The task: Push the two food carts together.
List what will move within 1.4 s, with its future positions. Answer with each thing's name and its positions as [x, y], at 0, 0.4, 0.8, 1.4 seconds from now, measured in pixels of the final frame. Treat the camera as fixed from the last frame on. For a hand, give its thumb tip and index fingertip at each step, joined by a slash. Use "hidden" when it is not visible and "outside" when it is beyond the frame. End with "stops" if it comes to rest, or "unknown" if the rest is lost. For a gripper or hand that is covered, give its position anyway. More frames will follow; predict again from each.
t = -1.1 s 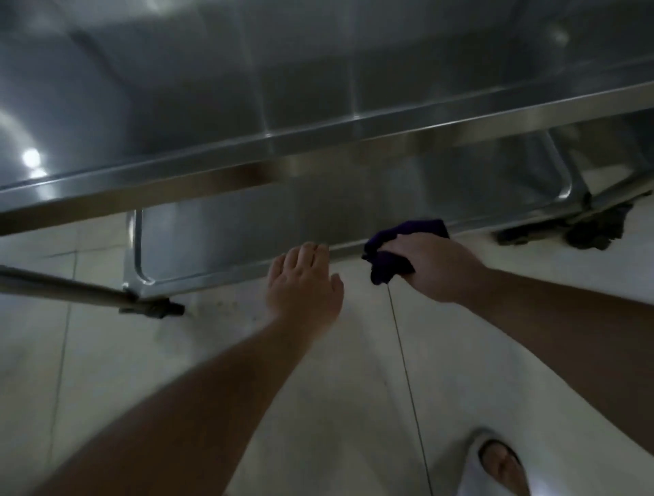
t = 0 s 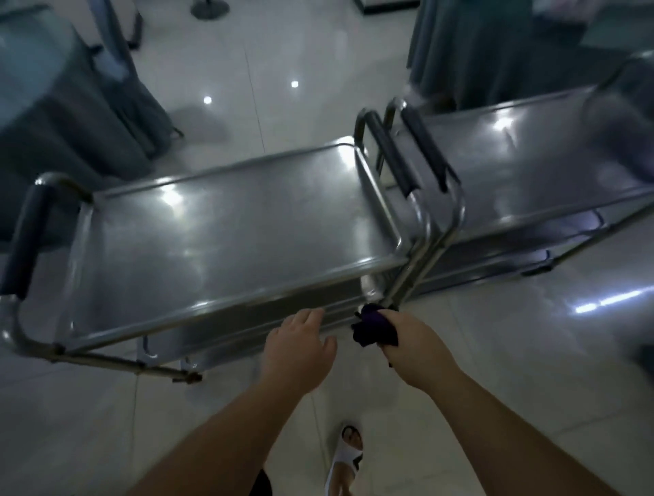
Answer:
dark purple cloth: [373, 326] [427, 231] [433, 162] [400, 192]
left hand: [333, 332]/[321, 303] [352, 248]/[340, 224] [361, 194]/[352, 174] [355, 201]/[347, 182]
right hand: [378, 339]/[366, 316] [427, 245]/[423, 224] [431, 173]/[439, 156] [388, 212]/[413, 173]

